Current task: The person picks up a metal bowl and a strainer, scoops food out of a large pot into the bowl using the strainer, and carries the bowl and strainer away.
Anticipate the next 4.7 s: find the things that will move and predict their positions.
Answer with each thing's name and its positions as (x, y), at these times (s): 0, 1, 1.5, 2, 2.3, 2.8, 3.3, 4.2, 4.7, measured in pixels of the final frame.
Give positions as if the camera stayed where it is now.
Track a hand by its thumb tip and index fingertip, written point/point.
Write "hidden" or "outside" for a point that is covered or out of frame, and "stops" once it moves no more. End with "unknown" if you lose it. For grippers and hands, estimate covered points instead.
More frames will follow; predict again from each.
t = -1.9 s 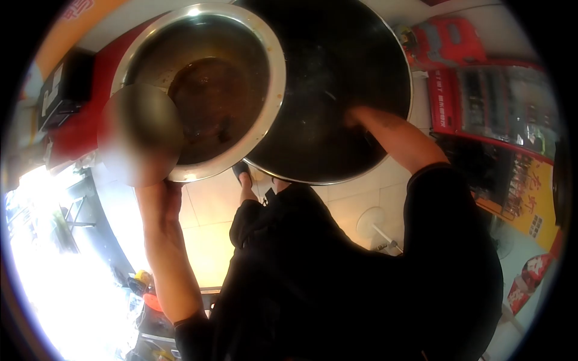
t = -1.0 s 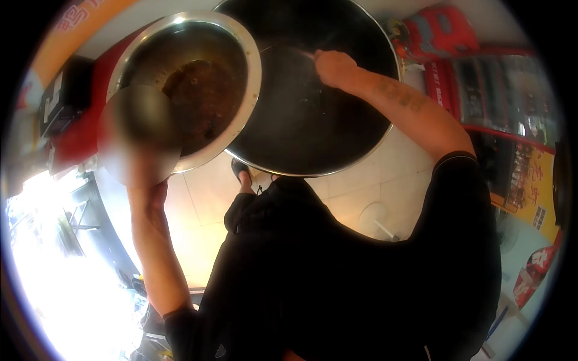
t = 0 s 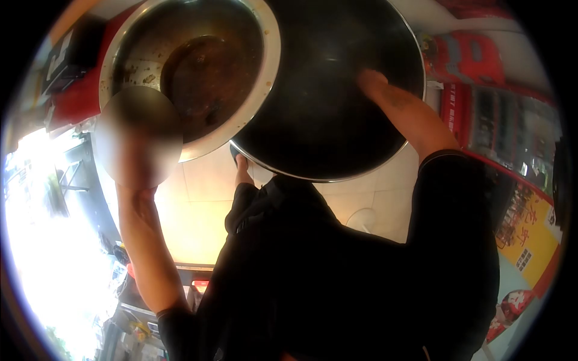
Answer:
long-handled mesh strainer: (343, 66) (289, 90) (318, 74) (343, 42) (342, 53) (352, 131) (299, 103) (356, 53) (343, 72)
right hand: (366, 83)/(365, 81) (285, 87)/(292, 93) (320, 99)/(325, 104) (366, 87)/(371, 83) (359, 75)/(361, 77) (337, 138)/(343, 140) (293, 98)/(298, 101) (370, 94)/(373, 93) (352, 108)/(353, 110)

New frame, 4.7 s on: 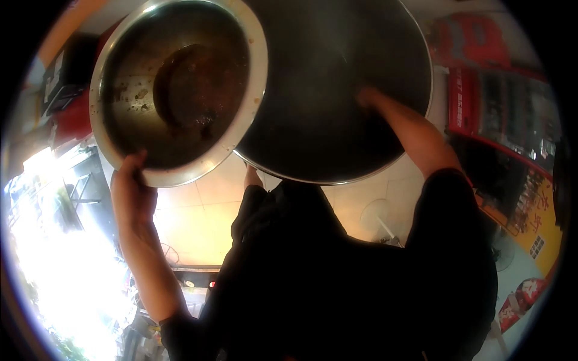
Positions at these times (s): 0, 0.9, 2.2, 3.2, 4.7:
metal bowl: (178, 90) (175, 83) (289, 41) (293, 62) (296, 61)
long-handled mesh strainer: (347, 65) (321, 96) (430, 109) (349, 107) (371, 115)
left hand: (139, 154)/(141, 144) (140, 152)/(143, 139) (260, 69)/(265, 64) (260, 82)/(269, 76) (270, 83)/(276, 77)
right hand: (359, 102)/(360, 104) (313, 98)/(322, 100) (386, 245)/(400, 233) (352, 235)/(366, 230) (351, 239)/(366, 234)

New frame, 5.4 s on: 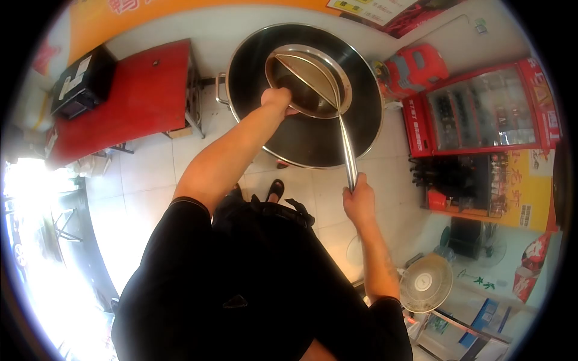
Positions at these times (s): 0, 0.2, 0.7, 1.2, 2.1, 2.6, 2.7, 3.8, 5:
metal bowl: (305, 85) (299, 84) (299, 70) (254, 69) (231, 99) (232, 97) (231, 95) (259, 81) (365, 107)
long-handled mesh strainer: (336, 105) (347, 106) (376, 108) (343, 90) (311, 125) (296, 141) (298, 131) (360, 91) (410, 141)
left hand: (289, 93)/(290, 92) (289, 95)/(291, 95) (278, 84)/(278, 84) (221, 92)/(220, 92) (208, 136)/(203, 135) (216, 131)/(212, 129) (217, 131)/(214, 128) (238, 114)/(235, 113) (347, 112)/(347, 113)
right hand: (349, 189)/(357, 183) (348, 188)/(357, 180) (381, 197)/(371, 188) (359, 132)/(365, 127) (333, 134)/(334, 135) (286, 139)/(291, 138) (293, 132)/(300, 130) (377, 133)/(381, 136) (395, 235)/(407, 228)

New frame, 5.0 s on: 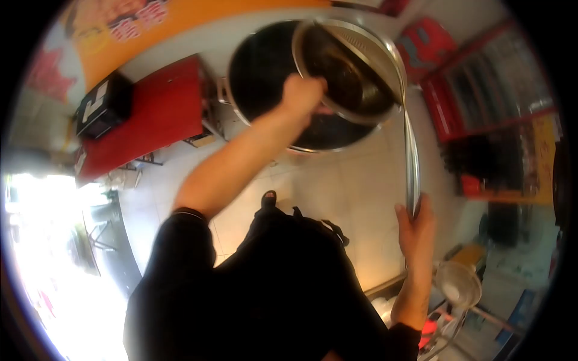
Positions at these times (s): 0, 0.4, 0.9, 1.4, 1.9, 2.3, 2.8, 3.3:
metal bowl: (343, 74) (454, 115) (451, 174) (483, 196) (501, 219) (507, 230) (515, 213) (520, 189)
long-handled mesh strainer: (397, 97) (486, 170) (466, 196) (493, 210) (506, 227) (512, 237) (521, 221) (526, 195)
left hand: (325, 82)/(328, 85) (443, 110)/(439, 106) (443, 176)/(441, 176) (480, 190)/(477, 188) (500, 212)/(498, 212) (507, 224)/(505, 223) (514, 211)/(513, 211) (519, 190)/(518, 188)
right hand: (402, 206)/(415, 197) (465, 227)/(473, 221) (457, 238)/(461, 236) (486, 232)/(485, 235) (502, 237)/(501, 241) (509, 245)/(508, 248) (519, 235)/(518, 236) (526, 210)/(526, 210)

